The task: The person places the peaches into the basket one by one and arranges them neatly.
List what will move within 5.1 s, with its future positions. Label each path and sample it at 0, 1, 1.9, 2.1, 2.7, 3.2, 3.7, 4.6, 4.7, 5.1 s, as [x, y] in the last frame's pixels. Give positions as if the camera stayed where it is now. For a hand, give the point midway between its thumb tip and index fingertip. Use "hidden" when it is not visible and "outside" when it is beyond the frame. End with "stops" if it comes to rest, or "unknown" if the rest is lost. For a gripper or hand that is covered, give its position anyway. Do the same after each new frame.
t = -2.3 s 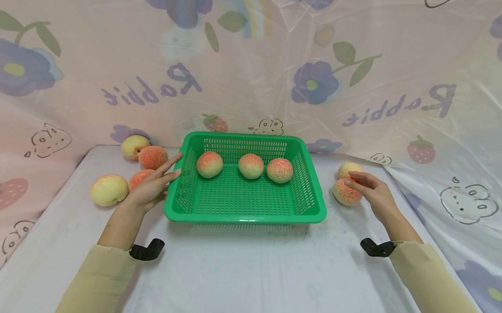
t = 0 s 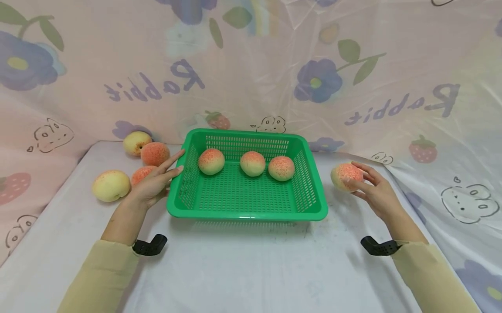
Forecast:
speckled pink and yellow peach: [346, 177] [327, 150] [284, 141] [276, 142] [251, 151] [239, 158] [232, 169] [231, 176] stops
right hand: [353, 171] [332, 142] [288, 134] [280, 136] [253, 146] [240, 153] [232, 164] [231, 172] [233, 171] [244, 165]

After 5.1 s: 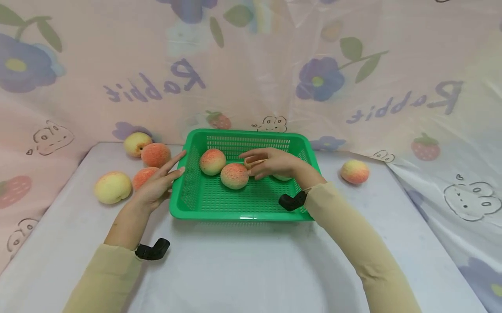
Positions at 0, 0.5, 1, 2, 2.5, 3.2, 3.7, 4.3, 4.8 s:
yellow peach with a red side: [355, 172] [355, 172] [355, 172] [355, 172] [355, 172] [356, 172] [355, 174] [353, 164] [347, 160]
right hand: [246, 165] [286, 162] [332, 160] [368, 161] [369, 160] [364, 164] [361, 166] [359, 156] [352, 151]

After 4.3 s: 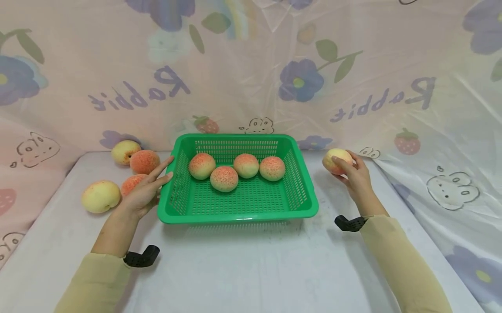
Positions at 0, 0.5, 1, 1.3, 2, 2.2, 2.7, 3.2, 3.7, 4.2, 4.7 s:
yellow peach with a red side: [337, 161] [330, 157] [321, 152] [312, 150] [285, 147] [276, 147] [256, 149] [233, 157] [216, 163] [206, 169] [199, 174]
right hand: [344, 153] [337, 148] [325, 143] [315, 143] [285, 141] [276, 140] [254, 143] [230, 152] [212, 159] [202, 165] [196, 172]

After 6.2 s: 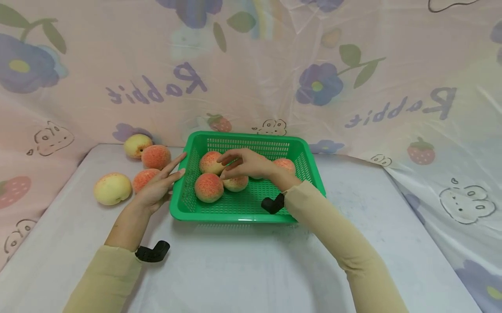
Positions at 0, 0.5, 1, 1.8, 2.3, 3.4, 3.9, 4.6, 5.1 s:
left hand: [185, 162] [186, 161] [185, 161] [185, 161] [186, 162] [185, 161] [183, 160] [163, 165] [159, 174]
right hand: [221, 170] [249, 166] [276, 167] [312, 164] [313, 165] stops

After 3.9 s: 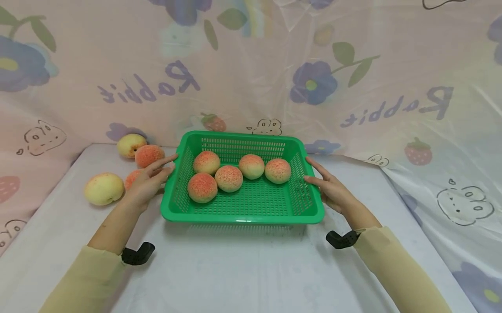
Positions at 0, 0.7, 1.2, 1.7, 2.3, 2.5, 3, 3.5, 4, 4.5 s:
orange-red creased peach: [133, 180] [133, 180] [146, 181] [149, 182] [145, 176] [142, 174] [145, 167] [164, 158] [188, 152] [214, 147]
left hand: [175, 159] [155, 165] [152, 174] [152, 179] [147, 167] [145, 167] [145, 159] [170, 148] [192, 142] [223, 138]

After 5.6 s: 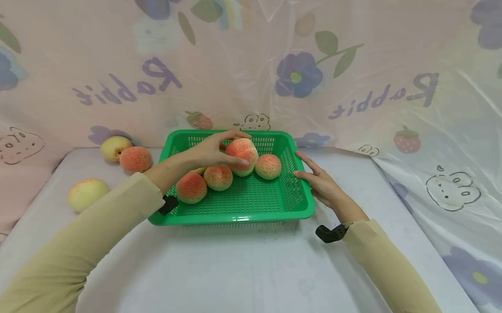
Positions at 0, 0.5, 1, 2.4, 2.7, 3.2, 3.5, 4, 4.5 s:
orange-red creased peach: [241, 155] [257, 171] [263, 175] [272, 188] stops
left hand: [251, 151] [266, 169] [272, 173] [279, 183] [274, 174] [261, 156] [256, 149] [235, 139] [213, 131]

